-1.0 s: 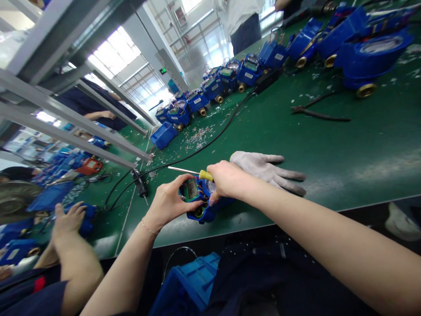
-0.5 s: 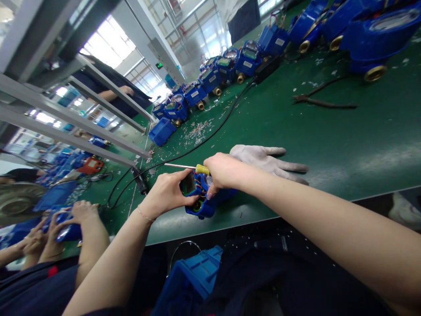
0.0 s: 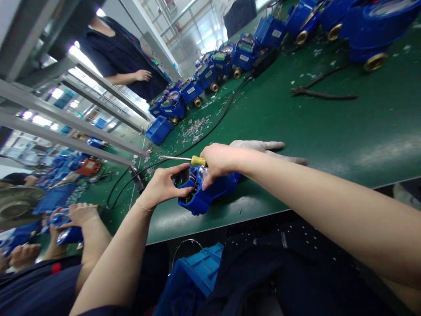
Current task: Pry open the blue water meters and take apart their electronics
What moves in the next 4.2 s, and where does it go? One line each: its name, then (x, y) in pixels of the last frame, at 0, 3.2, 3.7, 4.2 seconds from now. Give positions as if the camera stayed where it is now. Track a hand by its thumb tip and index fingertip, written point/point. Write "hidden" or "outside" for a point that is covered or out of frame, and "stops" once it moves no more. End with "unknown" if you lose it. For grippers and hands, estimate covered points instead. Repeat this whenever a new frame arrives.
blue water meter: (204, 187) (203, 186) (219, 173) (238, 160)
yellow and black screwdriver: (197, 161) (256, 126) (289, 140) (296, 138)
left hand: (193, 189)/(191, 166) (189, 169)/(188, 169) unknown
right hand: (201, 178)/(210, 160) (273, 131)/(273, 130) (308, 152)/(310, 133) (334, 150)/(330, 139)

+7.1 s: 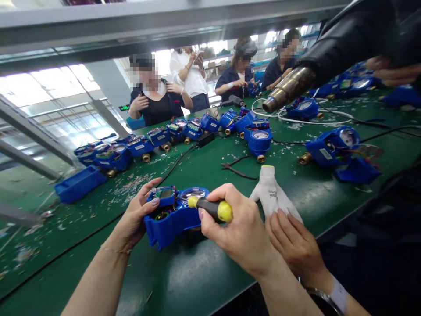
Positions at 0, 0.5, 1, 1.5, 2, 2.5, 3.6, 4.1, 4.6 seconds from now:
yellow and black screwdriver: (199, 204) (205, 211) (233, 225) (198, 216) (196, 217) (205, 228) (206, 238) (182, 232) (190, 225)
left hand: (163, 197)/(161, 179) (166, 194)/(163, 179) (164, 198)/(158, 178) (166, 200)/(159, 177) (164, 202)/(158, 177) (164, 201)/(159, 177) (162, 204)/(158, 180) (162, 207)/(157, 184) (160, 207)/(153, 187)
right hand: (207, 211)/(210, 206) (216, 216)/(219, 211) (267, 234)/(273, 226) (206, 224)/(212, 221) (202, 226)/(206, 225) (219, 239)/(221, 237) (278, 223)/(263, 229) (289, 220)/(264, 227) (214, 229)/(210, 232)

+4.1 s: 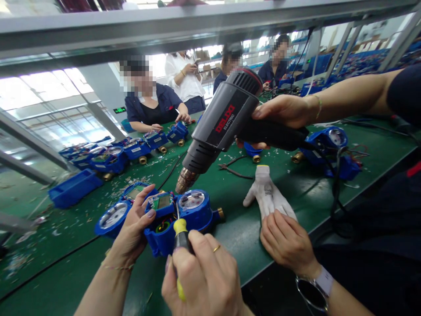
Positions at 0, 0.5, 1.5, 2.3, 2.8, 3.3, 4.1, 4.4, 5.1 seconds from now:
blue water meter: (178, 219) (174, 222) (175, 218) (183, 229) (171, 235) (159, 254) (143, 247) (132, 255) (136, 256)
yellow and black screwdriver: (181, 232) (189, 223) (183, 219) (208, 227) (219, 190) (209, 203) stops
left hand: (161, 207)/(155, 185) (159, 207)/(152, 189) (161, 207)/(155, 188) (174, 232)/(163, 200) (147, 256)/(145, 221) (141, 269)/(145, 249) (117, 243)/(110, 223) (125, 231)/(111, 230) (104, 264)/(121, 241)
right hand: (283, 215)/(260, 223) (212, 225)/(209, 228) (185, 224)/(191, 230) (211, 238)/(217, 241) (226, 195)/(227, 193) (169, 264)/(165, 222) (150, 251)/(154, 205) (119, 296)/(146, 218) (110, 301)/(116, 266)

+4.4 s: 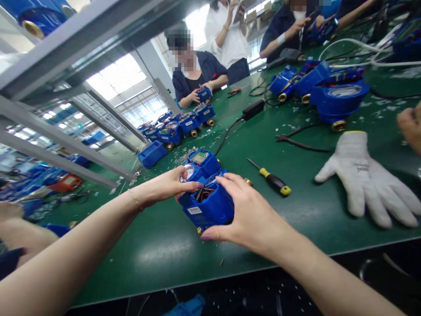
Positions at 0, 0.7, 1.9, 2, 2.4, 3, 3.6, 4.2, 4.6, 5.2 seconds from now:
blue water meter: (209, 204) (214, 205) (211, 205) (212, 206) (207, 207) (199, 223) (197, 226) stops
left hand: (202, 184)/(189, 183) (192, 205)/(196, 193) (201, 218)/(196, 204) (203, 217)/(196, 206) (190, 228)/(184, 201) (185, 227)/(179, 203) (182, 228)/(179, 211) (181, 229)/(177, 214) (181, 226)/(177, 212) (184, 227)/(180, 212)
right hand: (205, 230)/(216, 177) (203, 230)/(204, 208) (209, 237)/(213, 221) (211, 237)/(215, 221) (204, 243)/(206, 230) (206, 247)/(190, 217) (205, 239)/(191, 237) (207, 238)/(193, 235) (208, 236)/(194, 229) (211, 241)/(203, 231)

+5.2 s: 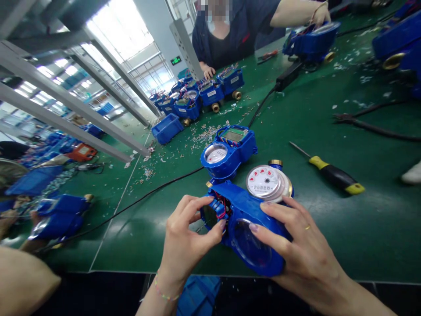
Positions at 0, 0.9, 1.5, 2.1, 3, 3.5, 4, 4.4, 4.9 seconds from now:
blue water meter: (240, 224) hidden (402, 220) (403, 216) (404, 227) outside (297, 234) (245, 229) (286, 187)
left hand: (221, 220)/(217, 201) (311, 217)/(298, 237) (304, 214)/(300, 251) (310, 212)/(313, 252) (318, 220)/(316, 264) (312, 241)/(296, 290) (262, 219)/(202, 170) (221, 213)/(208, 175) (254, 227)/(220, 182)
right hand: (261, 244)/(254, 232) (357, 269)/(381, 262) (332, 241)/(365, 220) (333, 240)/(358, 220) (326, 242)/(359, 227) (332, 254)/(358, 230) (297, 262)/(337, 242) (264, 252)/(258, 206) (302, 215)/(326, 162)

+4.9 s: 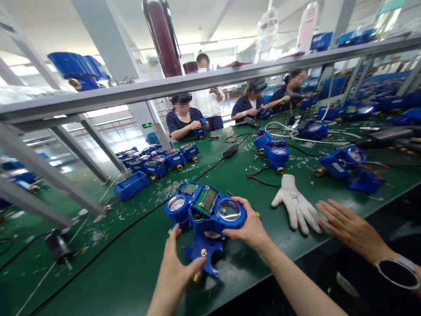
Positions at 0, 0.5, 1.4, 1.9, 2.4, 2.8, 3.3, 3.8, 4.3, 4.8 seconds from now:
blue water meter: (214, 215) (225, 187) (227, 197) (233, 150) stops
yellow and black screwdriver: (244, 201) (244, 201) (244, 201) (261, 200) (248, 205) (251, 200) (238, 215) (264, 219) (165, 258) (205, 168)
white work glove: (295, 204) (295, 204) (295, 204) (295, 204) (295, 204) (295, 204) (295, 204) (250, 214) (170, 235) (205, 190)
blue water meter: (182, 201) (182, 201) (182, 201) (182, 201) (186, 201) (176, 248) (154, 266) (163, 265) (168, 258) (173, 251)
left hand: (200, 249)/(179, 222) (226, 204)/(204, 192) (234, 212)/(207, 199) (252, 182)/(236, 173) (189, 207)/(174, 190) (152, 247)/(177, 220) (145, 254)/(126, 244) (152, 263)/(158, 257) unknown
right hand: (223, 230)/(231, 198) (233, 194)/(237, 171) (248, 192)/(234, 172) (266, 208)/(260, 200) (249, 210)/(250, 205) (255, 208)/(259, 204) (236, 220)/(245, 220) (251, 223)/(259, 225) (175, 254)/(167, 252) (201, 180)/(202, 178)

